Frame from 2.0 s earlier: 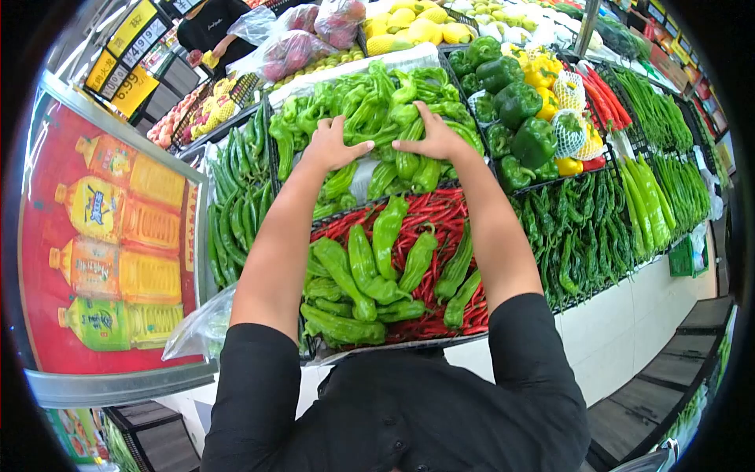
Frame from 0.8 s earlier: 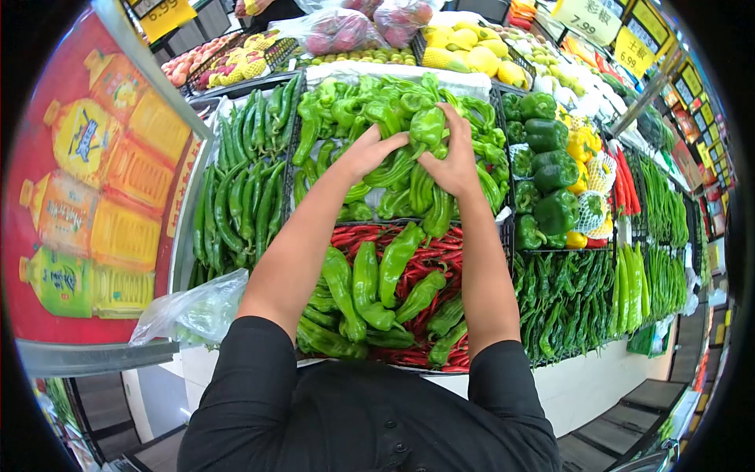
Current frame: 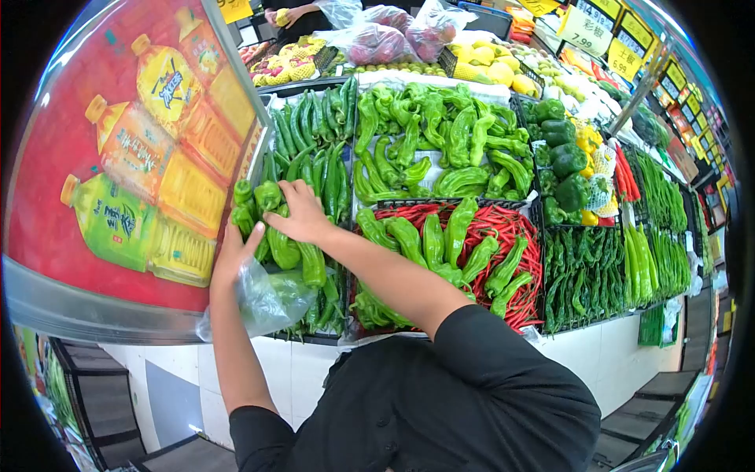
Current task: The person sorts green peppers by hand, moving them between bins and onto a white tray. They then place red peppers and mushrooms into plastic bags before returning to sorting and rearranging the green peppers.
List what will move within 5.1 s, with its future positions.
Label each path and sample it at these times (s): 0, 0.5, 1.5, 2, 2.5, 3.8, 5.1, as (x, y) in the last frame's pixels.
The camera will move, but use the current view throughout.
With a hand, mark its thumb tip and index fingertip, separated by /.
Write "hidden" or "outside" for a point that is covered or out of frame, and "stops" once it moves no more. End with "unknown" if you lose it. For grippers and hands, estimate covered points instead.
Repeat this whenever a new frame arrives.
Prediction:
bunch of light green peppers: (399, 109) (399, 109) (399, 109) (399, 109) (405, 112) (413, 119) (415, 121)
left hand: (262, 227)/(244, 202) (352, 216)/(347, 175) (266, 248)/(233, 219) (262, 184)/(239, 156) (386, 98)/(368, 89) (396, 97)/(368, 94) (396, 97)/(376, 91)
right hand: (268, 220)/(279, 182) (311, 233)/(303, 197) (375, 194)/(374, 169) (430, 152)/(438, 139) (415, 111)/(447, 98) (419, 94)/(428, 97) (423, 95)/(413, 106)

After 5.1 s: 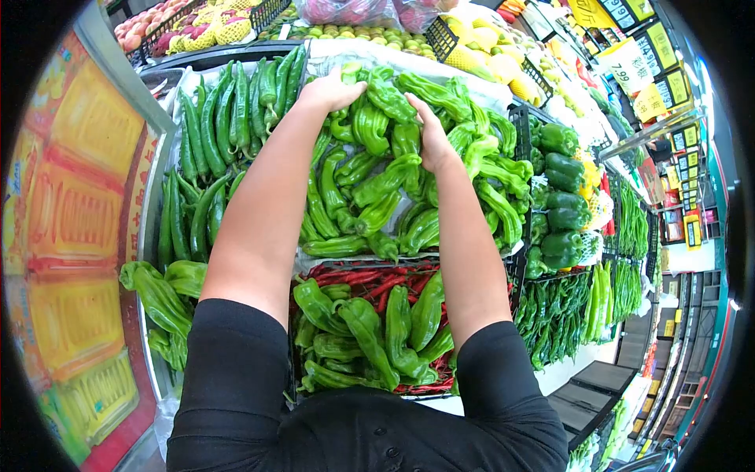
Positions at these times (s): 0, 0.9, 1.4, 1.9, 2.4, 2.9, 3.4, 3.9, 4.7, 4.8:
bunch of light green peppers: (380, 109) (405, 120) (161, 285) (220, 320) (233, 310) (229, 323) (210, 303) (206, 316) (221, 329) (222, 328)
left hand: (364, 86)/(334, 70) (417, 82)/(376, 50) (79, 212)/(76, 65) (222, 297)/(182, 217) (193, 267)/(165, 190) (166, 274)/(141, 189) (138, 250)/(103, 185) (120, 316)/(71, 262) (140, 350)/(89, 326) (144, 354)/(95, 326)
right hand: (410, 96)/(389, 105) (445, 152)/(450, 95) (206, 419)/(219, 138) (233, 340)/(242, 269) (269, 345)/(294, 279) (270, 372)/(294, 296) (261, 376)/(275, 302) (265, 357)/(295, 289) (291, 374)/(307, 331) (298, 376)/(313, 341)

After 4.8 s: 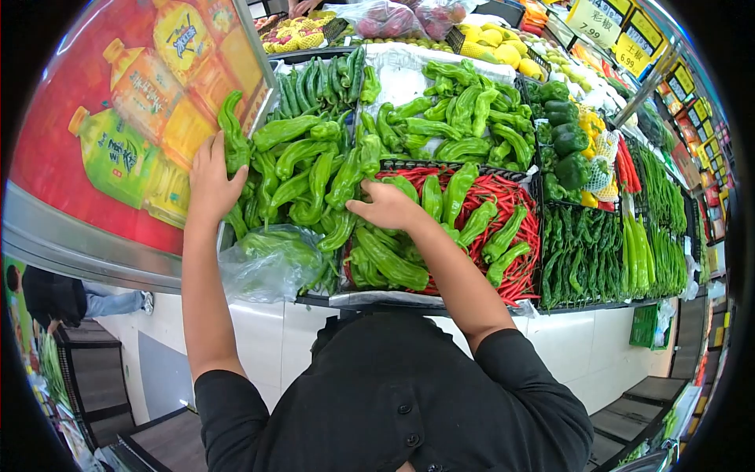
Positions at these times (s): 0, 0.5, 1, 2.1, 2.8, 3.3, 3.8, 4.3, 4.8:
small handful of light green peppers: hidden hidden hidden (379, 135) (379, 135) (384, 123) (385, 119) (384, 122) (432, 54)
left hand: (240, 167)/(219, 131) (253, 192)/(239, 158) (324, 256)/(317, 224) (384, 262)/(388, 240) (389, 148)/(376, 129) (389, 134)/(367, 132) (394, 125)/(366, 111) (393, 136)/(365, 108) (443, 77)/(423, 44)
right hand: (348, 205)/(364, 194) (365, 217)/(368, 203) (371, 185)/(372, 168) (525, 263)/(535, 241) (537, 283)/(549, 260) (541, 288)/(550, 269) (543, 265)/(544, 247) (542, 255)/(542, 240) (549, 268)/(548, 254)

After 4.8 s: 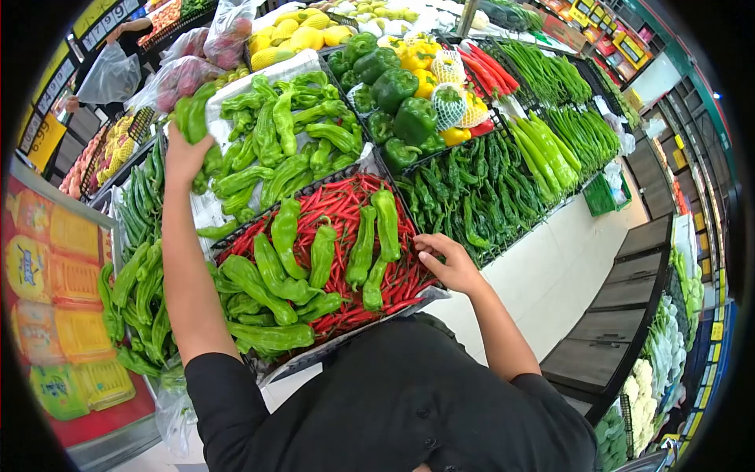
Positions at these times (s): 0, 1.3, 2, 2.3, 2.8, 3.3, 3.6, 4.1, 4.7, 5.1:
small handful of light green peppers: (195, 114) (344, 191) stops
single light green pepper: hidden (228, 225) (181, 176) (193, 164) (215, 148) (220, 147) (219, 146) (219, 150) hidden hidden
bunch of light green peppers: hidden (225, 184) (225, 184) (225, 184) (225, 184) (225, 184) (225, 184) (225, 180) (191, 195) (214, 200)
left hand: (209, 136)/(179, 115) (215, 232)/(217, 227) (176, 173)/(182, 174) (192, 158)/(186, 164) (211, 154)/(206, 151) (236, 163)/(209, 145) (231, 162)/(201, 153) (231, 171)/(215, 168) (189, 180)/(191, 190) (227, 202)/(216, 214)
right hand: (423, 257)/(417, 240) (406, 256)/(400, 244) (411, 245)/(407, 232) (412, 240)/(407, 229) (410, 241)/(406, 232) (412, 242)/(406, 235) (413, 243)/(408, 234) (412, 243)/(407, 236) (303, 183)/(294, 167) (232, 203)/(241, 173)

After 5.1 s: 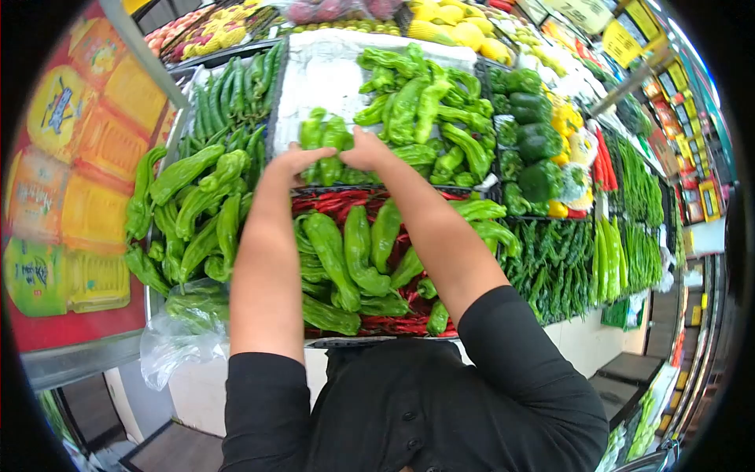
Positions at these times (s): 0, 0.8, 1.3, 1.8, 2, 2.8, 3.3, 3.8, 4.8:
bunch of light green peppers: (327, 144) (366, 97) (470, 151) (335, 117) (231, 104) (164, 203) (172, 198) (185, 195) (185, 195)
long light green pepper: hidden hidden hidden hidden hidden (366, 113) (366, 113) (366, 113) (381, 120)
left hand: (336, 152)/(308, 154) (380, 111)/(319, 91) (493, 192)/(428, 123) (323, 149)/(297, 111) (206, 148)/(206, 111) (139, 231)/(98, 210) (134, 243)/(91, 222) (346, 179)/(342, 141) (360, 125)/(357, 121)
right hand: (337, 155)/(357, 129) (380, 123)/(398, 90) (492, 184)/(499, 139) (332, 149)/(370, 104) (212, 147)/(245, 85) (170, 239)/(186, 180) (218, 233)/(221, 176) (450, 140)/(463, 127) (464, 146)/(485, 132)

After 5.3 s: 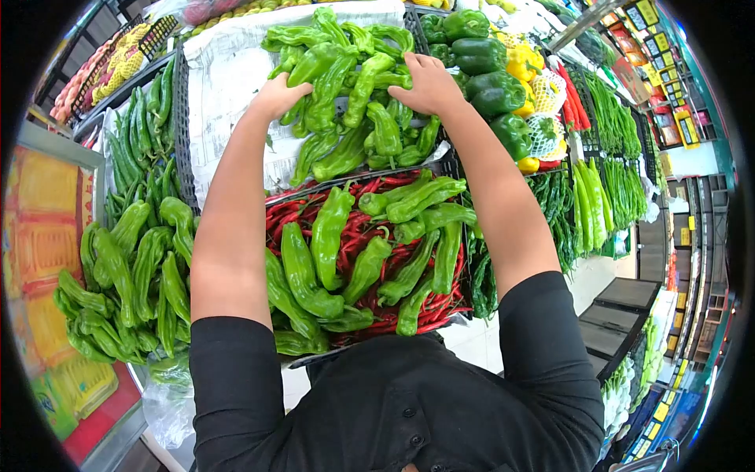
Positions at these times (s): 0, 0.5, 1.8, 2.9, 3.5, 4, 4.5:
long light green pepper: (309, 67) (306, 73) (318, 48) hidden hidden hidden hidden
bunch of long light green peppers: (348, 90) (346, 94) (347, 68) (568, 201) (540, 214) (553, 229) (553, 225)
left hand: (311, 88)/(293, 79) (328, 104)/(297, 90) (361, 84)/(334, 52) (576, 238)/(573, 181) (553, 236)/(553, 193) (362, 139)/(342, 118) (351, 139)/(301, 122)
right hand: (393, 88)/(409, 52) (387, 98)/(406, 86) (383, 49)/(404, 37) (586, 223)/(586, 209) (565, 229)/(572, 218) (592, 218)/(615, 204) (394, 144)/(420, 98)

